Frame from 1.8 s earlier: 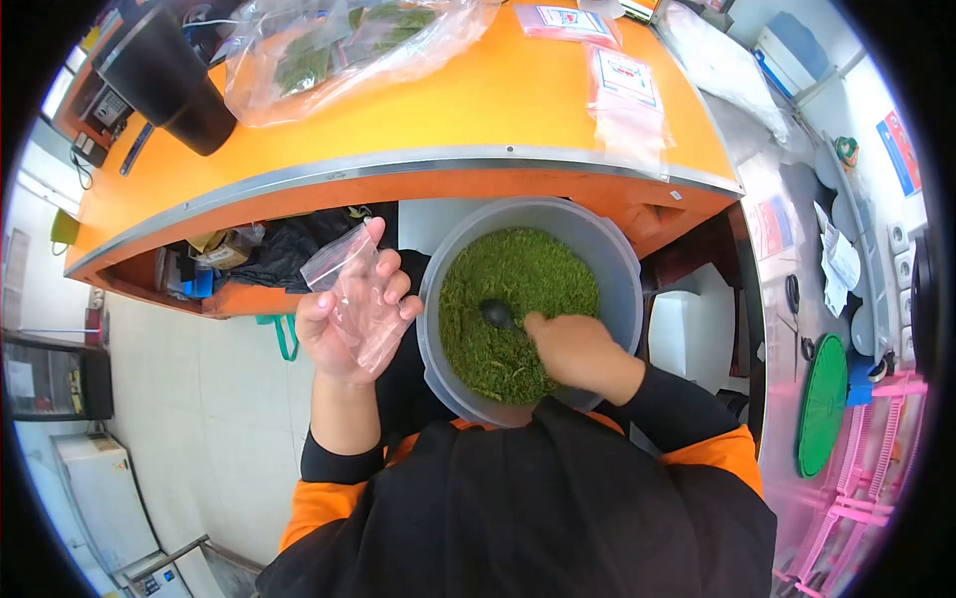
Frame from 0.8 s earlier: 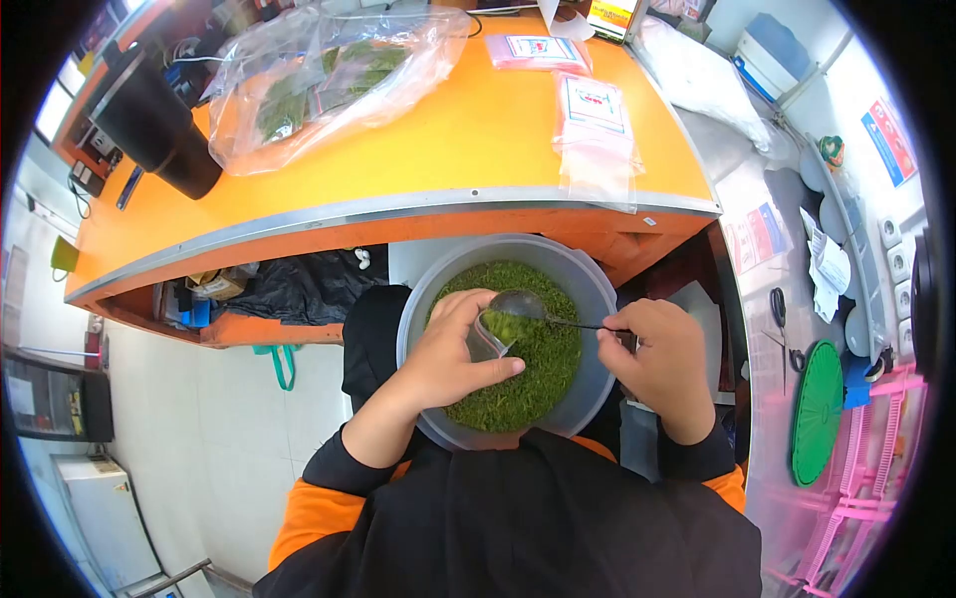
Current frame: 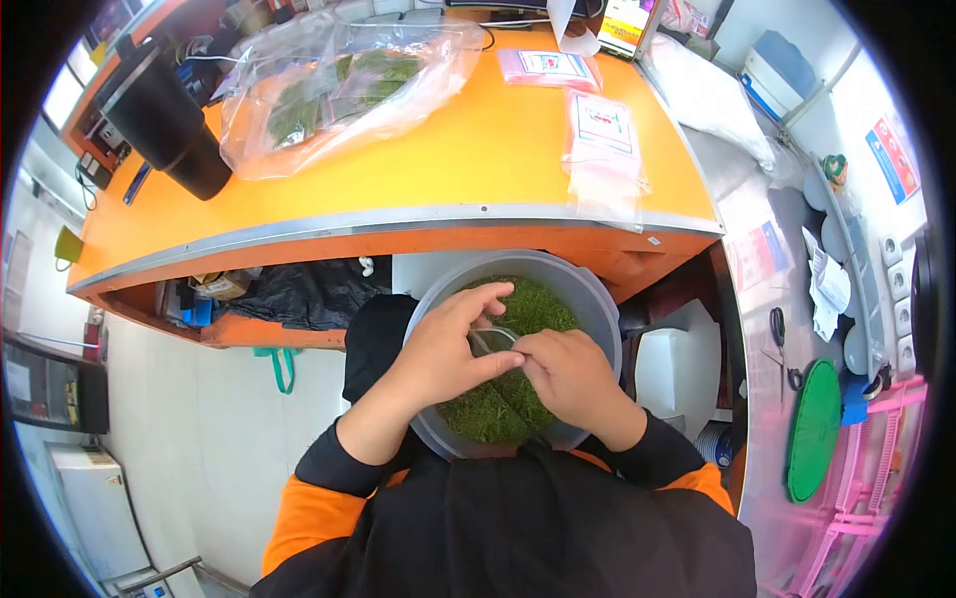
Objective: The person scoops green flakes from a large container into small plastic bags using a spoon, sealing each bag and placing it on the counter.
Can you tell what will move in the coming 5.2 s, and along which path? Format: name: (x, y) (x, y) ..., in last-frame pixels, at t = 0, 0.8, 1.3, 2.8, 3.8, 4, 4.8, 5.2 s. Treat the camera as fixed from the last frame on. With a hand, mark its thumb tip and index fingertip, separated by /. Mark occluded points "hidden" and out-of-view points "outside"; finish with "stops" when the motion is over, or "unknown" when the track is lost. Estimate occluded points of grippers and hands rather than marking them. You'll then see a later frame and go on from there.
small clear zip bag: (491, 345) (512, 346) hidden hidden hidden hidden hidden hidden
small clear zip bag: hidden hidden (616, 189) (506, 362) (516, 341) (515, 358) (492, 379) (500, 384)
left hand: (517, 357)/(508, 292) (503, 334)/(502, 329) (330, 112)/(286, 69) (524, 424)/(510, 413) (484, 354)/(471, 365) (496, 378)/(487, 378) (500, 412)/(525, 366) (507, 423)/(540, 369)
right hand: (523, 360)/(520, 353) (555, 328)/(556, 301) (620, 215)/(640, 225) (524, 407)/(522, 405) (520, 380)/(525, 380) (522, 408)/(520, 400) (524, 406)/(513, 397) (534, 400)/(523, 394)

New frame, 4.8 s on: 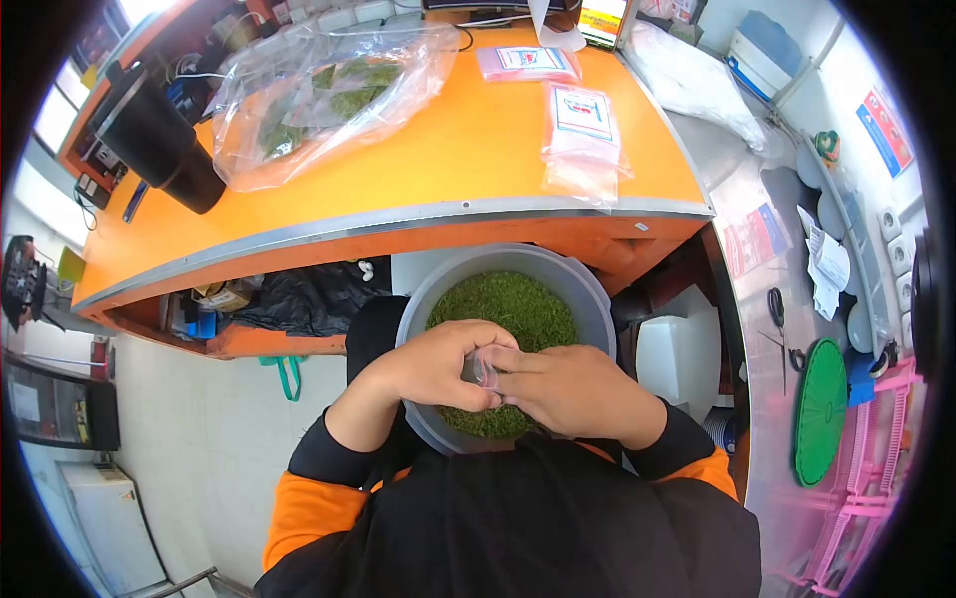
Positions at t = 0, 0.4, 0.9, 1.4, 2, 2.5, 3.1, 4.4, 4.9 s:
black spoon: (507, 406) (507, 406) (507, 406) (481, 372) (495, 385) (564, 327) hidden (500, 386) (500, 386)
small clear zip bag: (481, 371) (488, 375) (494, 359) (349, 345) (410, 352) (476, 337) (492, 336) (438, 253) hidden
left hand: (490, 404)/(514, 356) (497, 413)/(528, 359) (481, 384)/(489, 338) (360, 407)/(378, 294) (444, 405)/(423, 296) (501, 367)/(483, 301) (515, 354)/(489, 304) (371, 205)/(379, 199) (338, 176)/(316, 167)
right hand: (514, 396)/(502, 388) (522, 390)/(510, 383) (531, 371)/(516, 363) (504, 395)/(512, 386) (532, 380)/(529, 378) (616, 338)/(612, 328) (518, 374)/(520, 351) (540, 364)/(545, 335) (597, 297)/(609, 268)

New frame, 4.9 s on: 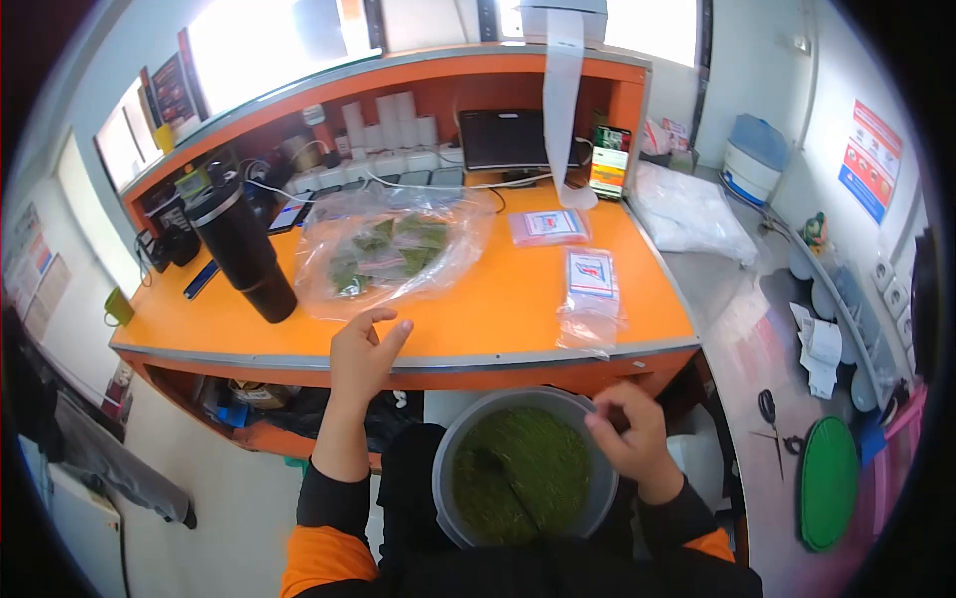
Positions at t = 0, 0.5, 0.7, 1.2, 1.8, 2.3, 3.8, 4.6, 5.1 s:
black spoon: (508, 481) (508, 481) (508, 481) (508, 481) (508, 481) hidden (516, 505) (551, 449) (542, 476)
small clear zip bag: hidden (592, 335) (537, 407) (548, 426) (528, 446) (514, 485) (442, 461) (507, 457) (515, 454)
left hand: (404, 326)/(385, 314) (503, 439)/(497, 411) (535, 429)/(530, 396) (531, 469)/(519, 464) (513, 476)/(502, 475) (523, 489)/(544, 450) (445, 508)/(461, 427) (531, 479)/(514, 429) (533, 474)/(506, 426)
right hand: (591, 422)/(599, 400) (599, 362)/(606, 362) (569, 422)/(579, 426) (571, 422)/(585, 419) (541, 482)/(545, 479) (537, 510)/(536, 503) (540, 504)/(546, 503) (588, 458)/(589, 450) (523, 478)/(522, 466)

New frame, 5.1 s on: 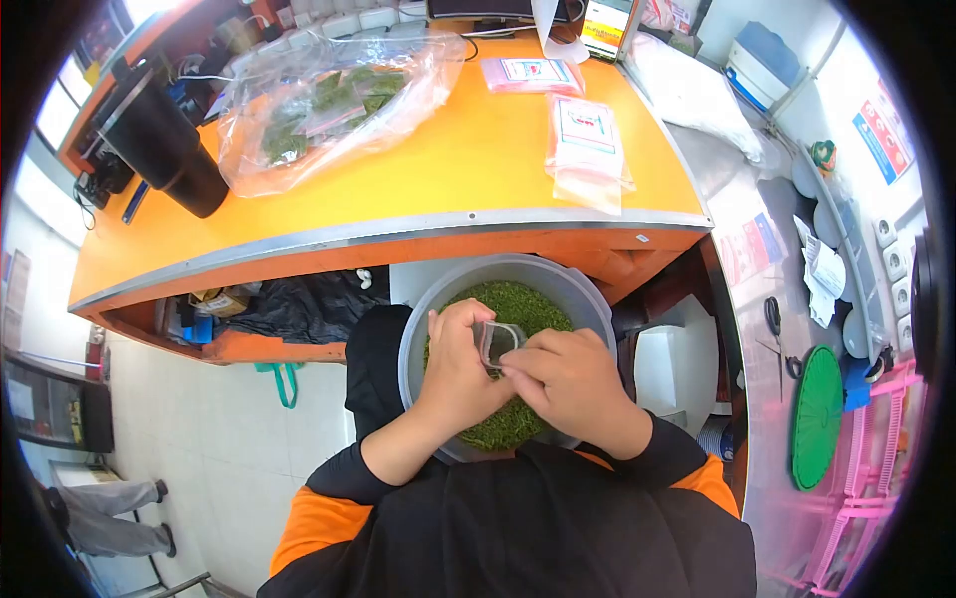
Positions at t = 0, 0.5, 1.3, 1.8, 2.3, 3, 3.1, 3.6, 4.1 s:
black spoon: (532, 376) (517, 407) stops
small clear zip bag: (499, 345) (529, 368) (510, 379) (266, 104) hidden hidden hidden hidden hidden
small clear zip bag: hidden hidden hidden (602, 193) (529, 347) (506, 368) (508, 367) (501, 399) (433, 370)
left hand: (521, 370)/(486, 309) (514, 383)/(505, 380) (515, 376)/(513, 370) (266, 123)/(247, 112) (519, 385)/(534, 338) (516, 419)/(496, 409) (513, 413)/(495, 406) (495, 389)/(484, 383) (436, 420)/(464, 327)
right hand: (512, 379)/(510, 362) (546, 362)/(547, 352) (523, 374)/(518, 351) (606, 233)/(611, 225) (566, 341)/(586, 345) (511, 399)/(515, 408) (513, 394)/(516, 397) (522, 401)/(523, 395) (535, 389)/(534, 372)

